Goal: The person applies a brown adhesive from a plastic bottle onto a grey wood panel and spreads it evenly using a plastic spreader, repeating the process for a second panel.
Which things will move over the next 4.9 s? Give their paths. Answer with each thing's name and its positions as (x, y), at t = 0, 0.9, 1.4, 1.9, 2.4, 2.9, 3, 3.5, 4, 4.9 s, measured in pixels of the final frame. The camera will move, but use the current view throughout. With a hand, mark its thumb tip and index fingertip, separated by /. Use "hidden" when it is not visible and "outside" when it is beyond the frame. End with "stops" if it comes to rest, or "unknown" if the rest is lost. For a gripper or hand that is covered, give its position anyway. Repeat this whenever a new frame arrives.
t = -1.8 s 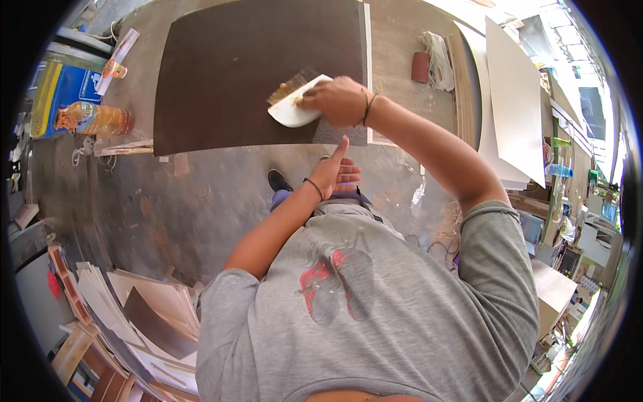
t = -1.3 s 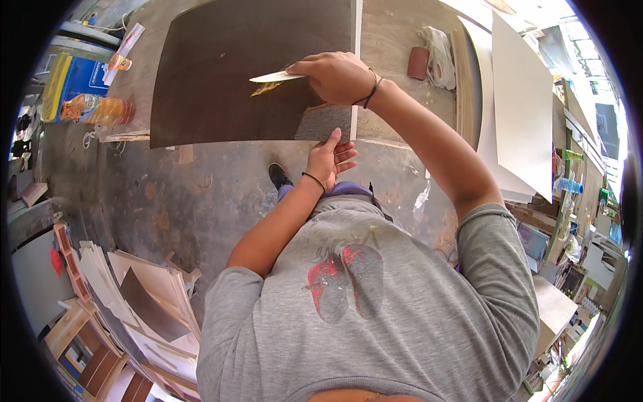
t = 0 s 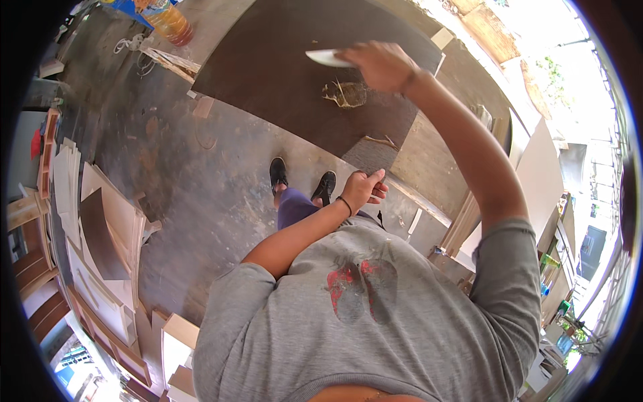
white plastic spreader: (331, 58) (368, 150) (375, 176) (364, 143) (351, 138) (348, 94) (332, 120) (299, 52) (340, 105) (212, 18)
left hand: (382, 170)/(382, 187) (341, 173)/(348, 174) (303, 135)/(308, 141) (306, 135)/(312, 142) (306, 136)/(311, 141) (309, 135)/(313, 142) (308, 137)/(313, 145) (308, 142)/(314, 147) (302, 143)/(304, 148) (191, 125)/(178, 114)
right hand: (362, 67)/(337, 56) (395, 161)/(373, 154) (400, 191)/(380, 179) (372, 170)/(361, 149) (370, 161)/(353, 145) (358, 119)/(348, 96) (347, 134)/(336, 114) (331, 63)/(307, 59) (359, 130)/(349, 113) (216, 36)/(222, 24)

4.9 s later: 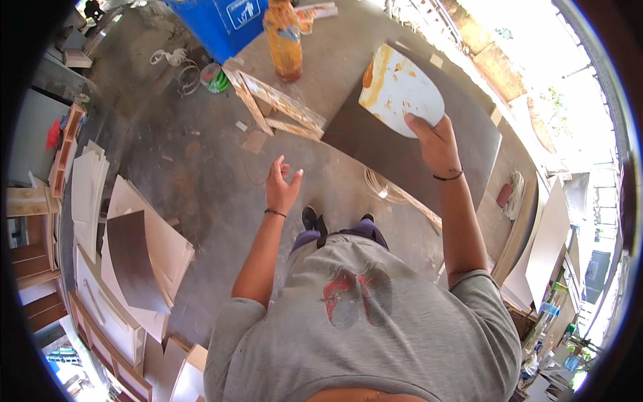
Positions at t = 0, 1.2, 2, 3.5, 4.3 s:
white plastic spreader: (400, 92) (314, 10) (285, 55) (483, 228) (516, 209)
dark glue-coated laminate panel: (417, 151) (417, 151) (417, 151) (426, 130) (380, 111)
left hand: (301, 172)/(283, 156) (301, 48)/(275, 30) (314, 156)/(319, 131) (359, 136)/(376, 129) (252, 159)/(297, 115)
right hand: (410, 117)/(404, 102) (347, 25)/(321, 10) (280, 78)/(281, 75) (493, 243)/(488, 229) (521, 225)/(515, 205)

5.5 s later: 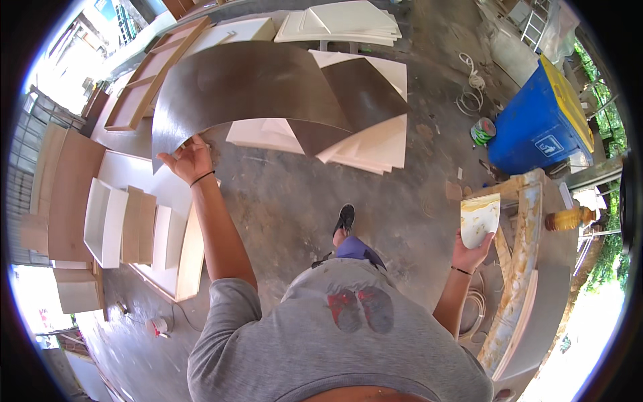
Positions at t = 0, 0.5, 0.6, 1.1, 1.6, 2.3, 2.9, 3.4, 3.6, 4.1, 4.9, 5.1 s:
white plastic spreader: (479, 218) (337, 169) (334, 164) (367, 143) (391, 156) (379, 170) (383, 171) (394, 177) (397, 198) (384, 312) (383, 394) (415, 401)
dark glue-coated laminate panel: (251, 85) (251, 49) (245, 50) (244, 42) (261, 41) (291, 57) (291, 70) (299, 65) stops
left hand: (154, 156)/(166, 131) (162, 114)/(172, 96) (157, 111)/(168, 92) (172, 81)/(183, 69) (197, 75)/(208, 64) (255, 90)/(264, 86) (264, 103)/(281, 111) (251, 113)/(262, 125) (258, 127)/(262, 138) (293, 178)/(290, 183) (447, 254)/(456, 243) (494, 279)/(506, 266)
right hand: (491, 232)/(487, 218) (355, 165)/(344, 165) (350, 162)/(344, 165) (380, 148)/(374, 144) (402, 162)/(398, 157) (394, 171)/(387, 172) (395, 173)/(389, 173) (405, 182)/(400, 179) (406, 208)/(402, 204) (379, 328)/(385, 317) (372, 397)/(378, 396) outside/(410, 401)

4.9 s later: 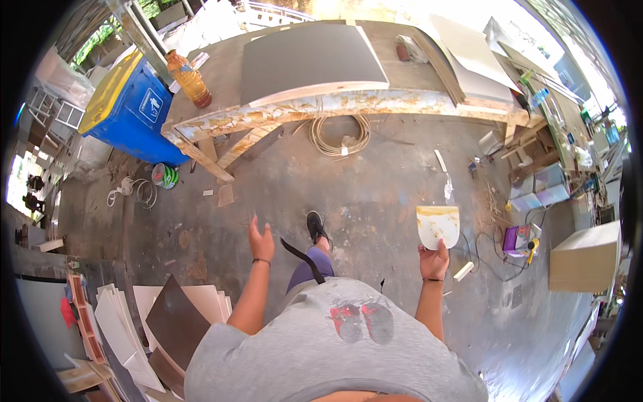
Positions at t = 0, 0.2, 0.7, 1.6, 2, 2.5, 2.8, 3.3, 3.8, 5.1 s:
white plastic spreader: (438, 226) (439, 183) (399, 63) (232, 69) (240, 72) (240, 77) (244, 75) (249, 68) (369, 42) (381, 50)
left hand: (267, 225)/(254, 217) (272, 159)/(255, 149) (316, 91)/(307, 81) (244, 73)/(252, 79) (250, 78)/(256, 83) (248, 81)/(253, 84) (254, 78)/(258, 84) (257, 72)/(261, 80) (349, 64)/(340, 58) (341, 56)/(342, 48)
right hand: (444, 239)/(442, 229) (443, 198)/(440, 187) (407, 73)/(403, 67) (285, 58)/(292, 50) (340, 65)/(345, 53) (286, 62)/(284, 54) (355, 33)/(357, 28) (360, 23)/(368, 20) (371, 47)/(367, 49) (380, 53)/(384, 57)

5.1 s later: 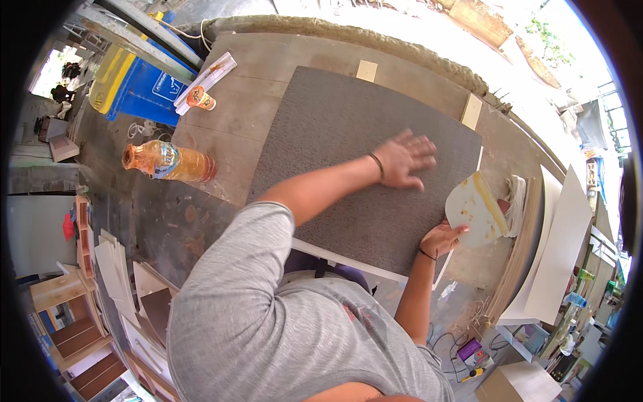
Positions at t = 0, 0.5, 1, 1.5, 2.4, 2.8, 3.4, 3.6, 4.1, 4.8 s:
white plastic spreader: (475, 209) (475, 205) (477, 200) (514, 253) (497, 299) (499, 297) (499, 298) (500, 298) (502, 271) (334, 139)
plastic bottle of brown adhesive: (169, 162) (169, 162) (169, 162) (183, 135) (208, 135) (205, 132) (238, 109) (219, 112) (222, 132) (171, 153)
left hand: (420, 184)/(432, 160) (352, 136)/(349, 103) (212, 199)/(181, 196) (204, 135)/(172, 109) (224, 156)/(255, 107) (228, 147)/(258, 109) (265, 120)/(299, 86) (243, 122)/(275, 85) (244, 125)/(263, 83) (200, 152)/(174, 107)
right hand: (468, 226)/(472, 215) (468, 223)/(469, 213) (474, 217)/(468, 202) (503, 272)/(508, 257) (488, 313)/(491, 302) (490, 313)/(493, 301) (491, 314)/(494, 303) (492, 314)/(494, 302) (496, 285)/(503, 276) (383, 180)/(369, 157)

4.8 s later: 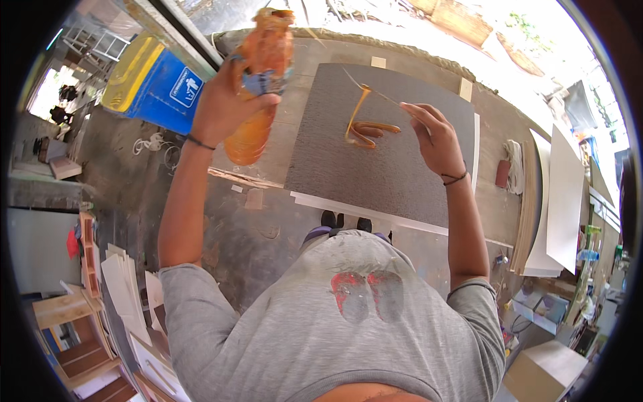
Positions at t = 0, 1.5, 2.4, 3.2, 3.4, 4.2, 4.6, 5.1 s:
white plastic spreader: (380, 94) (443, 152) (420, 149) (288, 82) (364, 115) (328, 38) (391, 98) (358, 79)
plastic bottle of brown adhesive: (258, 88) (206, 132) stops
left hand: (276, 98)/(252, 62) (309, 155)/(266, 139) (343, 162)/(301, 148) (344, 161)/(305, 146) (345, 161)/(305, 148) (343, 163)/(303, 149) stops
right hand: (418, 122)/(407, 105) (461, 158)/(462, 152) (433, 144)/(426, 133) (301, 78)/(293, 62) (376, 106)/(367, 93) (334, 40)/(332, 25) (398, 100)/(400, 82) (368, 73)/(364, 60)

